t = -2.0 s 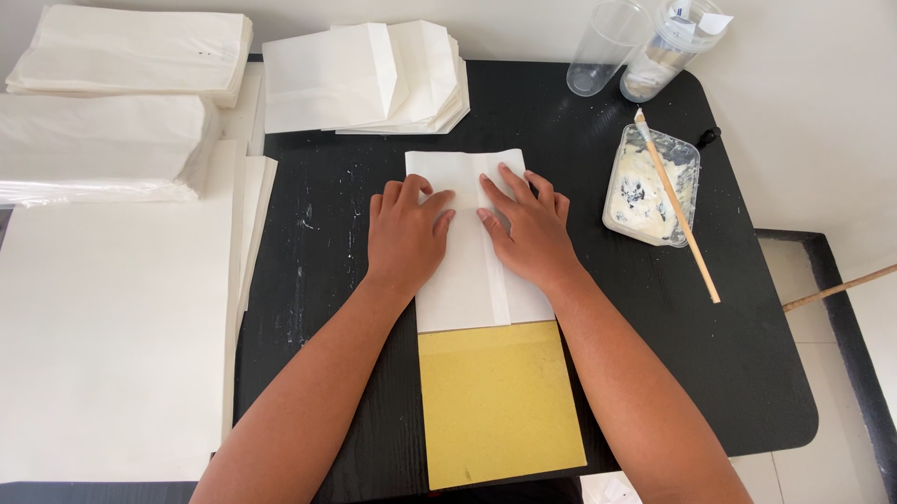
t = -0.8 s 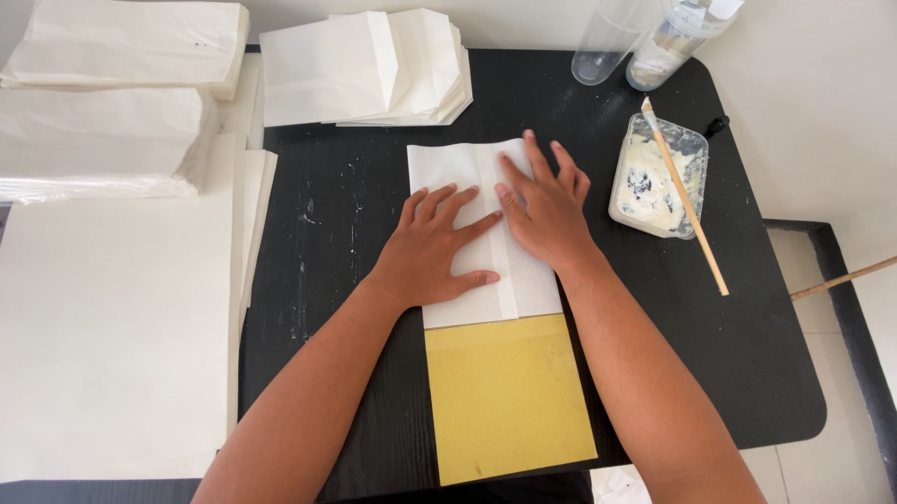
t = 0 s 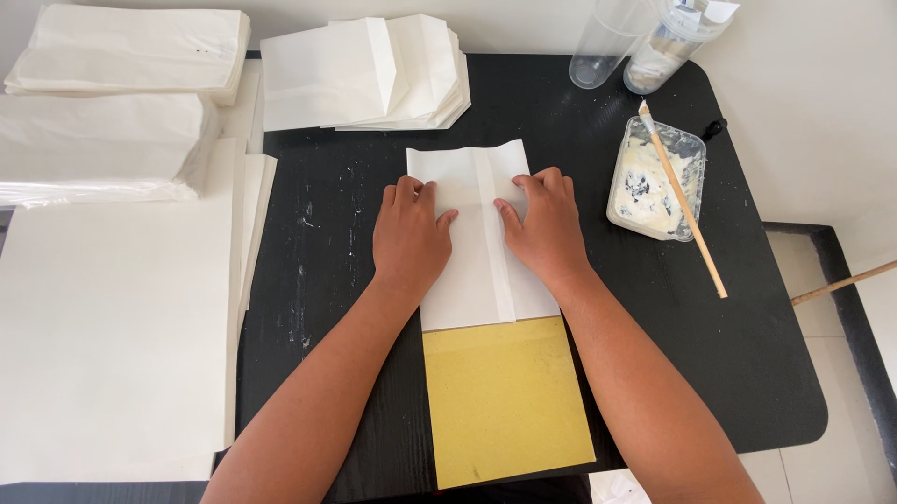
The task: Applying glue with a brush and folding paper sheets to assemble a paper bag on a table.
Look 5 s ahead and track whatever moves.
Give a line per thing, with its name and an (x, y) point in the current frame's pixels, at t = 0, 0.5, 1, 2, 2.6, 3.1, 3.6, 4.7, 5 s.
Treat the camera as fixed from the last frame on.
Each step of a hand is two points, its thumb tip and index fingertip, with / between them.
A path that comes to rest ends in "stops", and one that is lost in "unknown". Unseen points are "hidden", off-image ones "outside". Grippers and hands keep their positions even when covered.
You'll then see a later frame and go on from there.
white paper bag: (481, 237) (481, 237) (472, 240) (470, 241) (466, 248) stops
yellow cardboard template: (506, 399) (506, 401) (490, 393) (477, 393) (491, 404) (492, 406) (487, 408) (494, 409) (495, 410)
left hand: (450, 211)/(430, 193) (444, 206)/(428, 187) (431, 208)/(442, 201) (484, 201)/(480, 201) (491, 208)/(483, 205) (494, 200)/(480, 209) (493, 209)/(463, 208) (446, 226)/(459, 224) (455, 229)/(466, 225)
right hand: (500, 200)/(517, 187) (497, 199)/(515, 183) (501, 205)/(504, 204) (515, 200)/(531, 163) (515, 195)/(517, 167) (512, 195)/(513, 171) stops

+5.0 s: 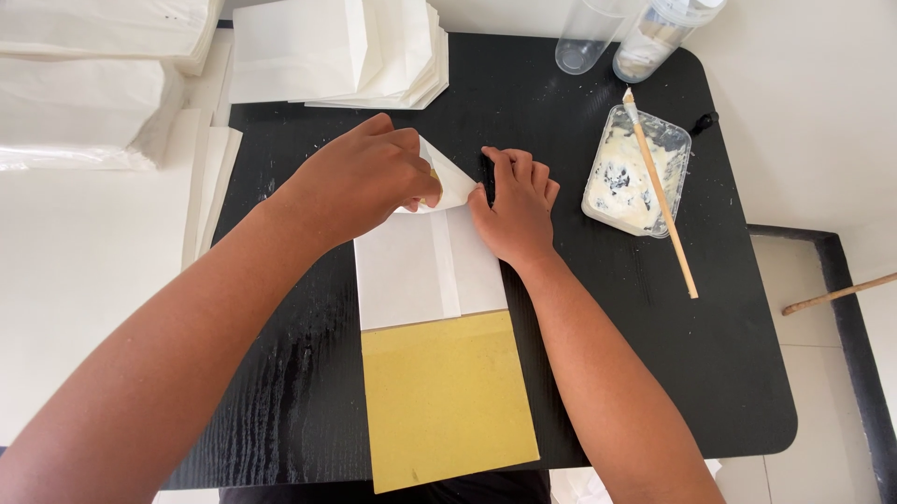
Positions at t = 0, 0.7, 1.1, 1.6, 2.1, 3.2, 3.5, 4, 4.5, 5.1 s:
left hand: (413, 211)/(425, 207) (441, 241)/(425, 220) (442, 239)/(411, 185) (438, 251)/(426, 201) (440, 233)/(430, 212) (411, 233)/(424, 226) (421, 249)/(428, 242) (451, 258)/(416, 191) (446, 274)/(431, 217) (430, 271)/(432, 245)
right hand: (480, 189)/(482, 156) (479, 192)/(482, 157) (485, 191)/(464, 163) (439, 202)/(445, 171) (446, 195)/(455, 158) (445, 194)/(457, 157) (449, 195)/(456, 157) (442, 203)/(450, 167) (436, 212)/(448, 169) (437, 212)/(446, 171)

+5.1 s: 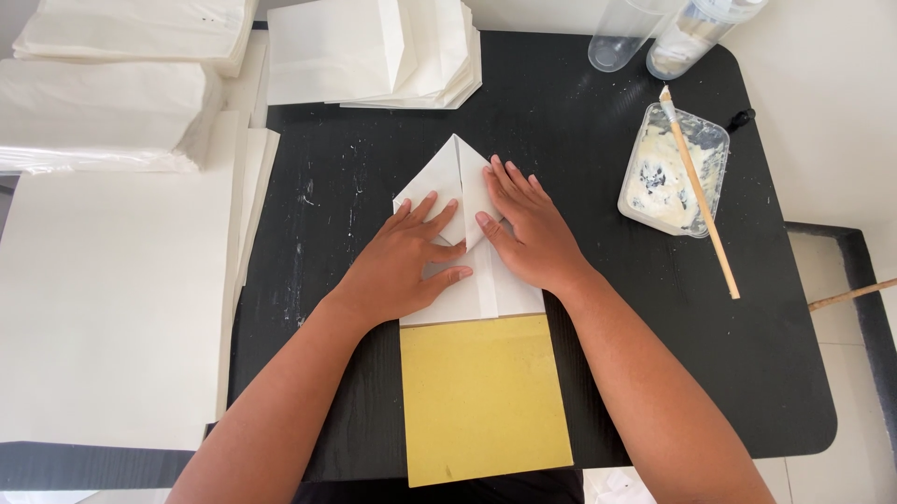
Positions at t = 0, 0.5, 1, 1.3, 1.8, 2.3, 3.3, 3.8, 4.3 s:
left hand: (470, 272)/(470, 246) (459, 272)/(465, 261) (492, 240)/(485, 169) (495, 264)/(491, 164) (493, 265)/(494, 162) (490, 261)/(487, 161) (490, 231)/(481, 160) (452, 254)/(461, 225) (444, 244)/(451, 219)
right hand: (477, 214)/(483, 172) (462, 242)/(481, 178) (463, 254)/(486, 177) (471, 225)/(483, 177) (470, 231)/(491, 183) (468, 234)/(497, 179) (473, 235)/(497, 182) (508, 229)/(483, 206) (480, 245)/(466, 242)

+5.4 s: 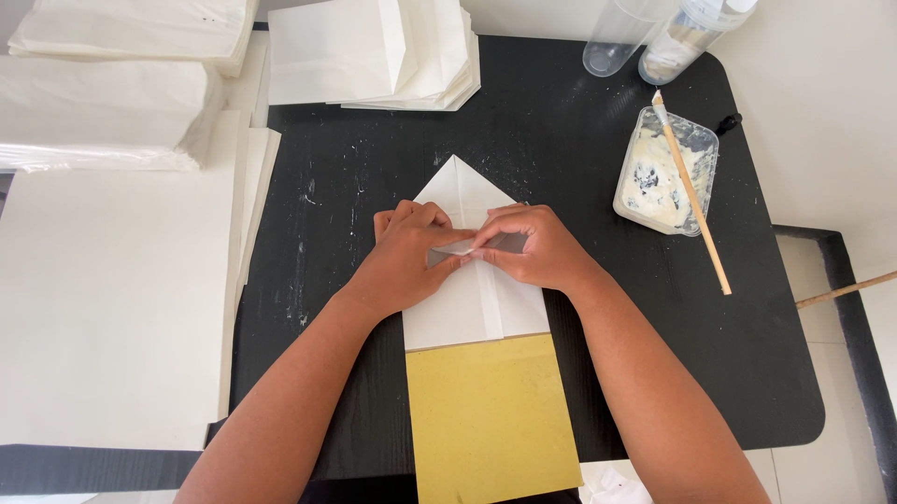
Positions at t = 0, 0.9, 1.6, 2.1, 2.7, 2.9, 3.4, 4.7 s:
white paper bag: (469, 258) (468, 258) (464, 257) (466, 244) (475, 243) (475, 245) (483, 251) (458, 313)
yellow cardboard template: (492, 420) (491, 419) (478, 432) (489, 416) (502, 415) (502, 416) (513, 422) (535, 446)
left hand: (463, 261)/(472, 241) (460, 230)/(460, 227) (467, 225)/(422, 158) (452, 232)/(407, 152) (460, 224)/(421, 175) (459, 223)/(421, 176) (457, 239)/(433, 178) (452, 227)/(451, 214)
right hand: (476, 253)/(469, 248) (474, 220)/(468, 208) (494, 195)/(496, 186) (477, 223)/(505, 168) (487, 217)/(512, 152) (495, 211)/(511, 150) (492, 223)/(514, 157) (440, 267)/(465, 188)

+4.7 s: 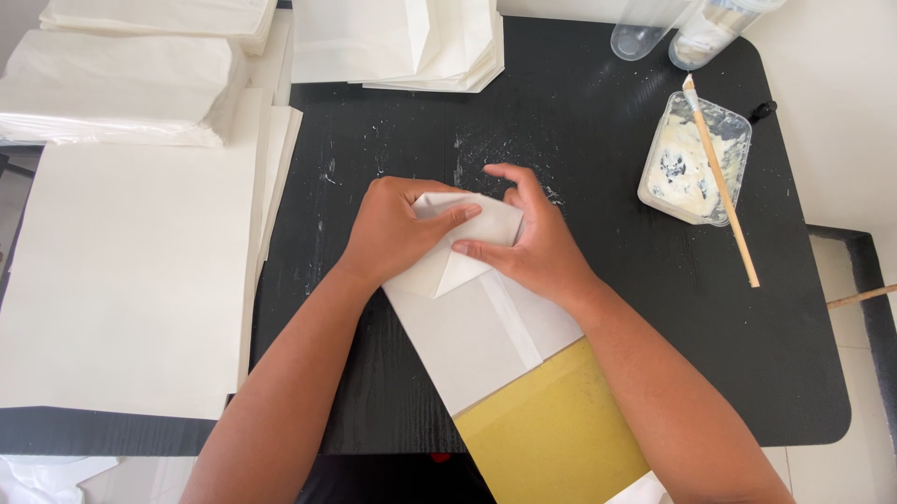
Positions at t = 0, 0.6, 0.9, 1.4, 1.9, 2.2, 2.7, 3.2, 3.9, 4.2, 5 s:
white paper bag: (476, 295) (494, 270) (485, 287) (498, 272) (499, 268) (489, 278) (499, 267) (500, 265) (487, 287) (522, 238) (528, 228)
yellow cardboard template: (551, 430) (554, 418) (551, 423) (550, 413) (551, 411) (551, 415) (551, 413) (551, 411) (548, 420) (536, 396) (512, 376)
left hand: (473, 208)/(472, 195) (452, 193)/(462, 178) (460, 193)/(474, 181) (471, 216)/(494, 193) (482, 226)/(473, 170) (468, 205)/(471, 188) (447, 196)/(449, 188) (452, 197)/(452, 190) (469, 205)/(468, 182) (479, 219)/(466, 194) (473, 213)/(476, 211)
right hand: (460, 248)/(488, 169) (483, 216)/(518, 147) (467, 240)/(493, 167) (484, 220)/(518, 152) (487, 212)/(523, 146) (482, 223)/(512, 152) (496, 210)/(527, 146) (496, 211)/(524, 148) (474, 227)/(486, 162) (524, 178)/(559, 142) (717, 142)/(747, 127)

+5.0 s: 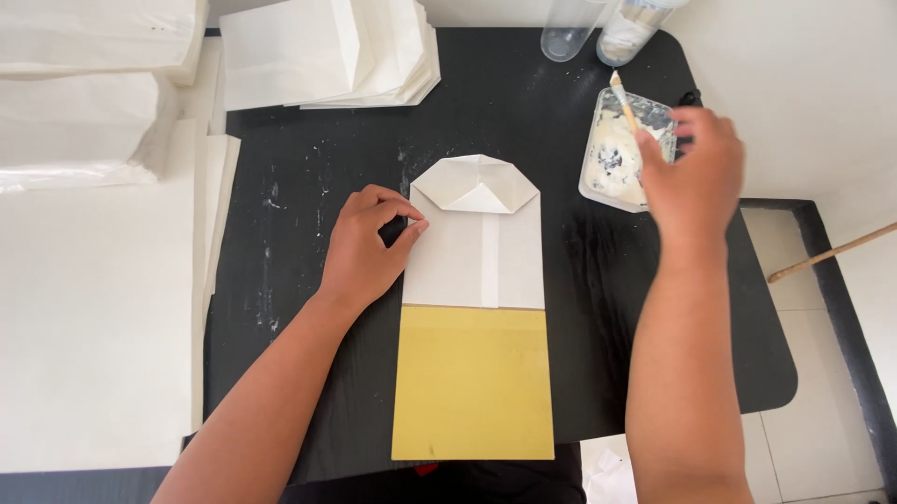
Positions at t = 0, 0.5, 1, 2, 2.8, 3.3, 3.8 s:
white paper bag: (474, 234) (479, 230) (473, 235) (452, 218) stops
yellow cardboard template: (472, 381) (474, 380) (478, 383) (481, 356) stops
wooden glue brush: (646, 164) (635, 159) (636, 139) (642, 98) (699, 122) stops
left hand: (419, 225)/(422, 222) (443, 253)/(449, 222) (443, 258)/(445, 222) (424, 249)/(422, 205) (424, 249)/(423, 209) (425, 248)/(423, 208) (423, 249)/(431, 214)
right hand: (642, 135)/(667, 119) (622, 156)/(650, 139) (621, 138)/(625, 127) (607, 124)/(608, 130) (603, 137)/(611, 127) (603, 135)/(607, 131) (601, 145)/(602, 140)

